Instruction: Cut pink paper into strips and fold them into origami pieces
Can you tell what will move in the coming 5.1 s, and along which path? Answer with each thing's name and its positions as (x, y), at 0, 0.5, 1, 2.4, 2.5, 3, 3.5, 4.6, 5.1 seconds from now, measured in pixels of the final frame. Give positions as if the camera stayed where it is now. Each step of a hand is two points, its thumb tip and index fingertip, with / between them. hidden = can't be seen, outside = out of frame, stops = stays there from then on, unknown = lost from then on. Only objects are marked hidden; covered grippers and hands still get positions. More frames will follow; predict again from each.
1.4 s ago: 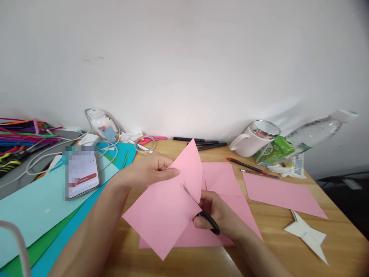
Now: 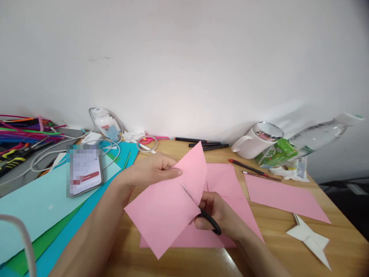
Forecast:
black-handled scissors: (203, 212) (203, 212) (205, 214) (203, 211) (204, 211) (209, 213) (221, 186) (195, 213) (197, 211)
pink paper sheet: (168, 203) (168, 205) (169, 208) (169, 207) (169, 207) (181, 174) (187, 175) (169, 167) (155, 174)
left hand: (184, 173)/(167, 181) (185, 174)/(166, 180) (187, 177)/(168, 181) (187, 176)/(171, 186) (187, 176)/(169, 185) (182, 151)/(174, 166) (175, 161)/(173, 172) (178, 173)/(193, 183) (183, 183)/(186, 191)
right hand: (195, 229)/(191, 217) (192, 230)/(192, 217) (199, 240)/(187, 207) (194, 233)/(192, 210) (193, 233)/(192, 211) (198, 224)/(191, 201) (208, 184)/(214, 177) (190, 226)/(185, 213) (190, 229)/(186, 210)

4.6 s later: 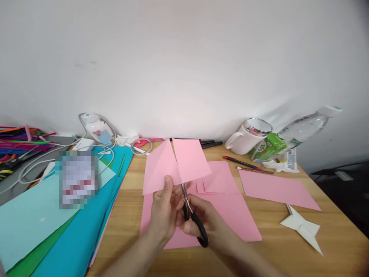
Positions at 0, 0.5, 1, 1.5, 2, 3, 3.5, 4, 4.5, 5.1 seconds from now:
pink paper sheet: (163, 169) (149, 177) (156, 179) (154, 180) (155, 181) (157, 178) stops
left hand: (172, 175)/(187, 184) (178, 184)/(181, 192) (182, 189)/(187, 199) (182, 188)/(186, 203) (183, 188)/(187, 200) (183, 188)/(185, 202) (183, 188)/(183, 207) (184, 187)/(184, 213) (186, 190)/(189, 201) (184, 190)/(187, 206)
right hand: (185, 226)/(180, 214) (185, 230)/(181, 211) (184, 229)/(182, 210) (183, 233)/(181, 211) (181, 233)/(181, 211) (183, 227)/(184, 213) (183, 227)/(185, 215) (182, 221)/(183, 216) (183, 226)/(187, 214) (181, 226)/(186, 216)

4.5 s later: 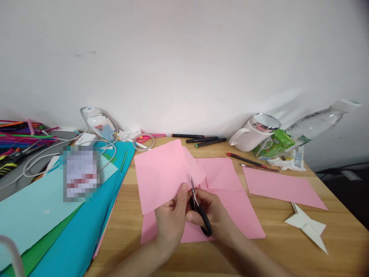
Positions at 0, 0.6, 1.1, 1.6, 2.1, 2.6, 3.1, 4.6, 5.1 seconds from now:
black-handled scissors: (197, 205) (197, 204) (197, 204) (199, 203) (200, 202) (198, 201) (198, 200) (215, 197) (218, 175)
pink paper sheet: (161, 175) (162, 175) (162, 175) (164, 174) (166, 173) (167, 174) (168, 173) (162, 168) (178, 167)
left hand: (189, 186)/(192, 197) (187, 186)/(190, 202) (189, 186)/(191, 208) (177, 183)/(183, 180) (181, 183)/(182, 182) (181, 182)/(185, 182) (183, 181)/(188, 187) (173, 173)/(176, 166) (184, 176)/(185, 189)
right hand: (186, 222)/(190, 210) (184, 222)/(189, 212) (185, 215)/(189, 212) (187, 222)/(186, 204) (189, 220)/(189, 203) (188, 216)/(188, 203) (188, 215)/(188, 204) (198, 197)/(201, 194) (207, 172)/(209, 168)

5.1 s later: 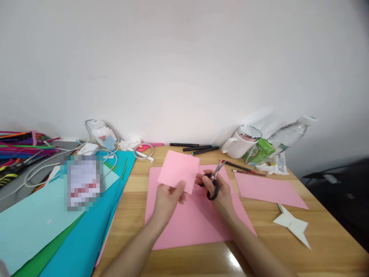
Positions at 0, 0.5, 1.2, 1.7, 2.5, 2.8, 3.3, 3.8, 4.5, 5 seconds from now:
black-handled scissors: (213, 179) (243, 169) (226, 173) (211, 184) (210, 187) (212, 182) (218, 181) (210, 181) (221, 183) (213, 184)
pink paper sheet: (179, 171) (220, 165) (210, 170) (218, 171) stops
pink paper square: (188, 168) (188, 168) (181, 171) (193, 168) (191, 170) (180, 166) (175, 166) (189, 204) (187, 189) (185, 180)
left hand: (183, 181)/(184, 193) (182, 188)/(183, 177) (165, 186)/(173, 178) (183, 185)/(182, 185) (189, 185)/(185, 191) (181, 178)/(179, 177) (180, 178)/(177, 175) (182, 186)/(182, 185) unknown
right hand: (203, 177)/(205, 173) (234, 162)/(236, 160) (220, 169)/(224, 162) (200, 183)/(203, 180) (194, 189)/(200, 187) (198, 184)/(201, 175) (202, 181)/(208, 179) (205, 179)/(197, 181) (204, 183)/(208, 174) (201, 186)/(197, 178)

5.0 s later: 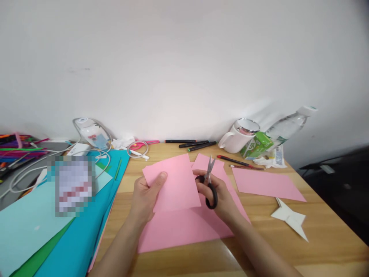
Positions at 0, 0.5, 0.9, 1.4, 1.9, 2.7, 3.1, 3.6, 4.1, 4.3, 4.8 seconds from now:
black-handled scissors: (208, 182) (203, 197) (203, 197) (204, 196) (203, 193) (203, 193) (203, 192) (204, 192) (211, 181) (217, 179) (217, 177)
pink paper square: (174, 183) (178, 192) (179, 190) (179, 191) (179, 192) (179, 192) (180, 193) (181, 194) (174, 183) (179, 176) (180, 173)
left hand: (168, 174)/(169, 178) (174, 180)/(172, 189) stops
right hand: (196, 185)/(192, 176) (186, 205)/(189, 197) (188, 202)/(190, 199) (192, 204)/(190, 201) (185, 203)/(185, 194) (186, 203)/(186, 197) (187, 202)/(185, 193) (189, 201)/(188, 195) (195, 183)/(199, 177) (199, 180)/(203, 174) (203, 175)/(204, 174)

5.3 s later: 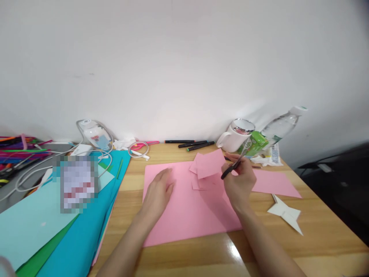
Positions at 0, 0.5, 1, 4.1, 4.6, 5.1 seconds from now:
black-handled scissors: (235, 164) (209, 177) (207, 181) (263, 213) stops
pink paper square: (210, 164) (204, 160) (204, 160) (204, 160) (226, 158) (253, 155)
small pile of pink paper pieces: (203, 183) (203, 183) (197, 179) (242, 192) stops
left hand: (171, 183)/(172, 170) (170, 183)/(173, 175) (169, 183)/(173, 176) (167, 223)/(172, 223) (166, 207)/(167, 207) (171, 200)/(173, 195)
right hand: (226, 164)/(230, 156) (209, 176)/(204, 169) (215, 182)/(205, 179) unknown

